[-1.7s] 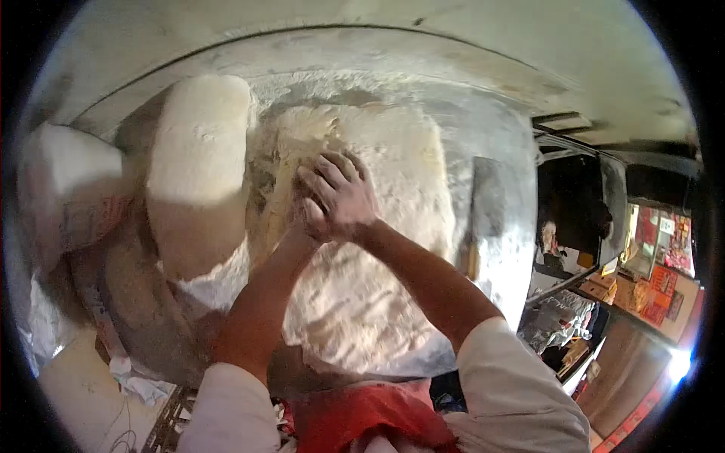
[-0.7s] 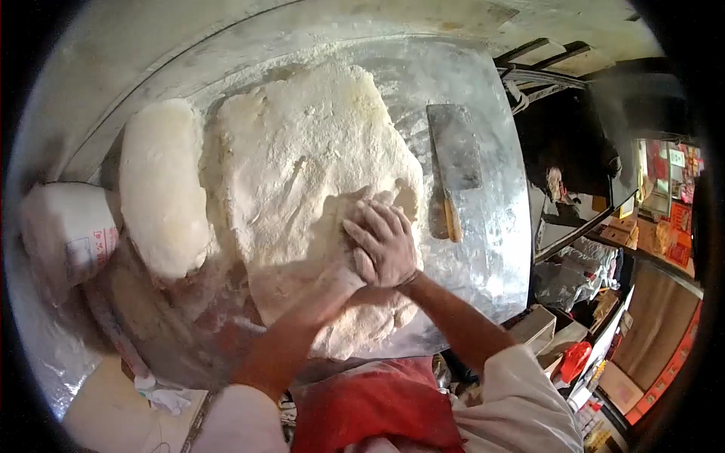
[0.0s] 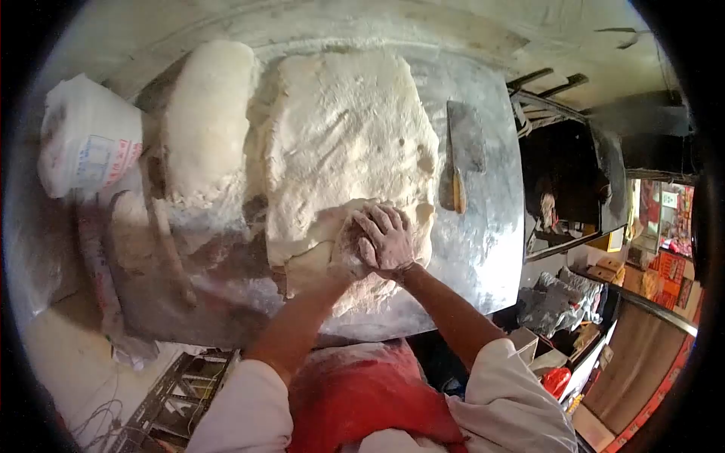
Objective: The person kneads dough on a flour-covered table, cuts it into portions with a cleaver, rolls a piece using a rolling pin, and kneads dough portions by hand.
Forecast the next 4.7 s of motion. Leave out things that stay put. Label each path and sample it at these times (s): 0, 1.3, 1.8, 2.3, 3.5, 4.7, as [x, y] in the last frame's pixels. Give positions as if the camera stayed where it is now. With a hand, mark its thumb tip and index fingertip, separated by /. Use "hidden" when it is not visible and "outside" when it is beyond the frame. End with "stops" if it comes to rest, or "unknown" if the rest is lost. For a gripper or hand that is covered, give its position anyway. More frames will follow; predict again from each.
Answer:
large rough dough mass: [349, 176] [345, 167] [346, 155] [343, 137] [345, 215] [346, 202]
left hand: [377, 245]/[381, 216] [319, 258]/[309, 236] [367, 106]/[360, 82] [344, 75]/[335, 54] [278, 278]/[289, 262] [384, 242]/[377, 196]
right hand: [361, 239]/[356, 210] [297, 274]/[282, 248] [327, 105]/[326, 74] [364, 84]/[380, 46] [408, 271]/[404, 249] [355, 230]/[351, 194]

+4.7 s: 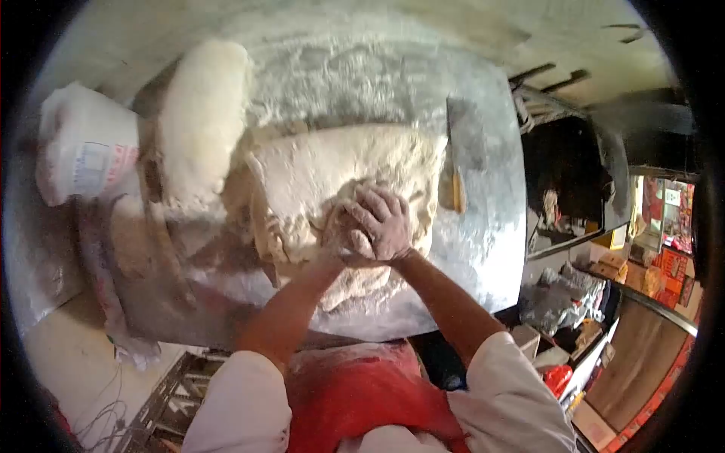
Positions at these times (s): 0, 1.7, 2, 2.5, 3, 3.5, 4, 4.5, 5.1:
large rough dough mass: [343, 204] [340, 198] [341, 191] [344, 209] [348, 228] [353, 248] [345, 254] [355, 238] [341, 231]
left hand: [382, 245]/[374, 198] [364, 221]/[363, 194] [316, 205]/[311, 180] [308, 104]/[303, 98] [299, 231]/[293, 205] [338, 279]/[330, 264] [374, 291]/[364, 254] [352, 252]/[348, 209] [362, 272]/[359, 230]
right hand: [352, 235]/[347, 198] [336, 227]/[329, 189] [294, 219]/[277, 190] [368, 116]/[370, 112] [376, 225]/[395, 192] [381, 311]/[380, 296] [384, 282]/[409, 243] [383, 251]/[404, 209] [336, 273]/[338, 232]

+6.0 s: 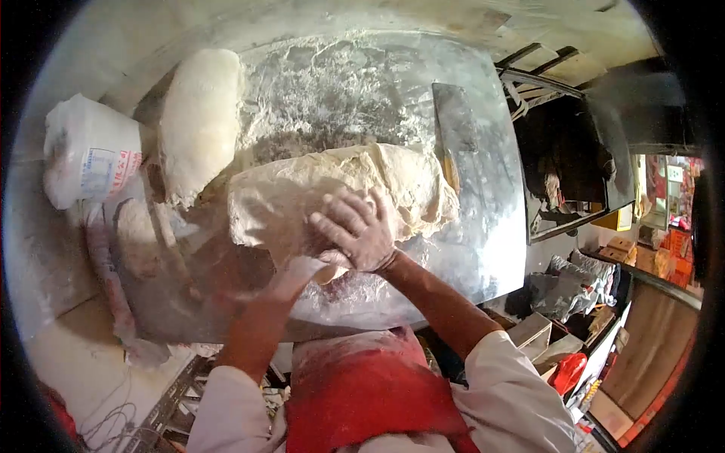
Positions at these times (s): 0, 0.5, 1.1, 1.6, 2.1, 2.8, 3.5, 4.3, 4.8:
large rough dough mass: [342, 202] [340, 203] [337, 226] [342, 266] [354, 275] [354, 281] [338, 253] [336, 50] [336, 50]
left hand: [347, 238]/[341, 199] [332, 182]/[326, 146] [303, 215]/[302, 192] [327, 305]/[320, 288] [364, 297]/[344, 259] [349, 318]/[331, 294] [259, 278]/[289, 266] [265, 86]/[267, 89] [235, 201]/[208, 173]
right hand: [322, 248]/[319, 208] [340, 170]/[343, 132] [354, 220]/[361, 180] [368, 307]/[374, 289] [402, 277]/[422, 237] [414, 289]/[436, 255] [427, 270]/[411, 265] [429, 78]/[437, 80] [456, 179]/[465, 157]

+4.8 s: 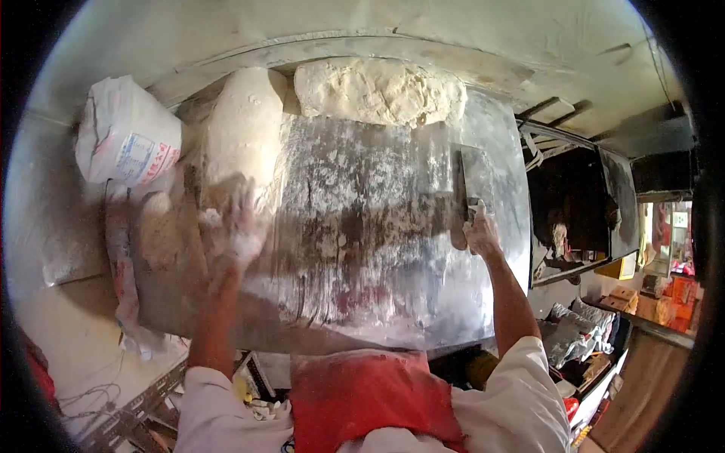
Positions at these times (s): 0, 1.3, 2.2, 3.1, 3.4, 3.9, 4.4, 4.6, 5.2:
smooth dough log: [244, 136] [244, 136] [244, 136] [244, 136] [244, 136] [254, 148] [392, 168] stops
cleaver with wooden handle: [475, 185] [431, 331] [243, 294] [449, 253] [460, 248] [460, 248] [460, 248] [460, 248] [460, 267]
wooden rolling pin: [195, 232] [195, 236] [186, 231] [182, 217] [182, 217] [182, 217] [182, 217] [182, 217] [185, 223]
left hand: [270, 215]/[250, 184] [215, 306]/[211, 289] [204, 307]/[196, 288] [215, 290]/[197, 268] [195, 201]/[210, 182] [224, 156]/[239, 159] [405, 208]/[406, 207] [346, 232]/[348, 218] [203, 275]/[183, 264]
right hand: [470, 222]/[480, 203] [410, 344]/[412, 341] [259, 321]/[269, 315] [435, 292]/[442, 274] [366, 226]/[369, 216] [261, 142]/[289, 138] [458, 139]/[470, 130] [485, 238]/[492, 227] [450, 315]/[462, 292]

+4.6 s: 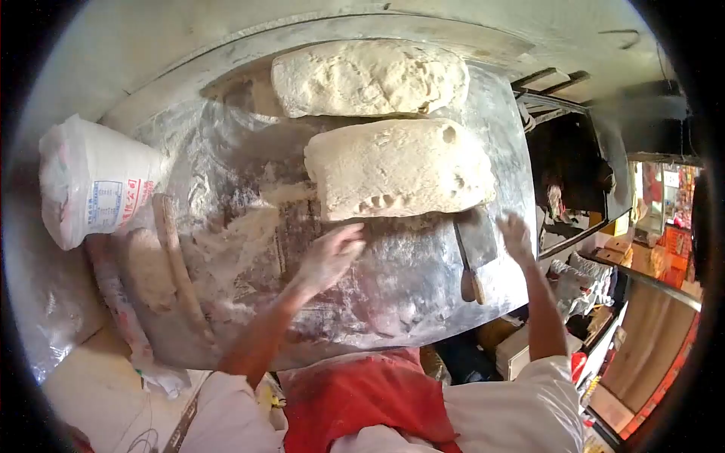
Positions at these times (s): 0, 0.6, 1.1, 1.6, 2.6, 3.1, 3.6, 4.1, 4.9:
small dough lump: [149, 270] [149, 270] [149, 270] [149, 270] [159, 268] [193, 254] [211, 223] stops
cleaver with wooden handle: [476, 246] [475, 261] [281, 356] [377, 321] [408, 271] [408, 271] [425, 294] [375, 344] [238, 370]
wooden rolling pin: [178, 266] [177, 259] [197, 273] [277, 273] [356, 253] [356, 253] [356, 253] [363, 262] [294, 307]
left hand: [360, 248]/[357, 229] [210, 308]/[186, 301] [206, 333]/[184, 313] [248, 333]/[238, 306] [142, 275]/[139, 265] [217, 313]/[195, 289] [231, 293]/[206, 272] [306, 296]/[309, 274] [166, 350]/[156, 347]
right hand: [496, 225]/[501, 212] [469, 307]/[478, 283] [322, 365]/[310, 351] [373, 352]/[377, 346] [391, 312]/[413, 288] [389, 312]/[414, 286] [413, 326]/[415, 323] [365, 382]/[366, 369] [274, 365]/[252, 353]

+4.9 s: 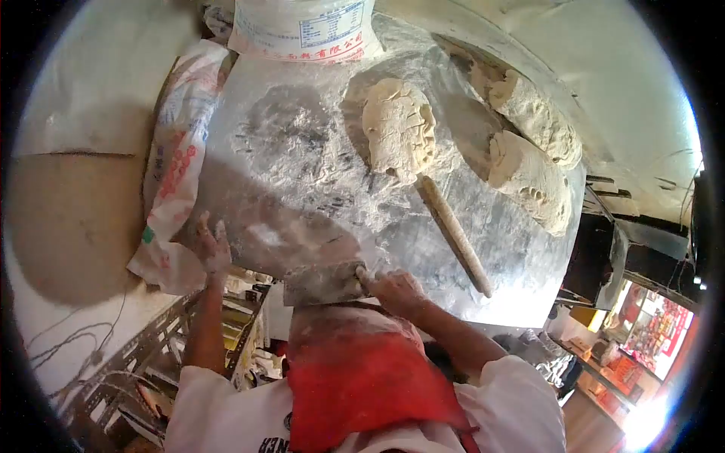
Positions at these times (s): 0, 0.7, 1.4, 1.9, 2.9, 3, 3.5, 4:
cleaver with wooden handle: [327, 283] [379, 259] [368, 230] [337, 129] [249, 145] [319, 101] [319, 89] [256, 259]
wooden rolling pin: [454, 234] [453, 234] [535, 142] stops
left hand: [217, 223]/[204, 214] [339, 274]/[337, 231] [211, 222]/[201, 207] [197, 190]/[184, 178] [193, 200]/[185, 193] [188, 192]/[182, 190] stops
right hand: [378, 290]/[361, 269] [482, 266]/[488, 257] [385, 265]/[369, 243] [366, 184]/[364, 167] [296, 178]/[297, 158] [338, 151]/[343, 135] [334, 139]/[334, 123] [290, 283]/[285, 271]

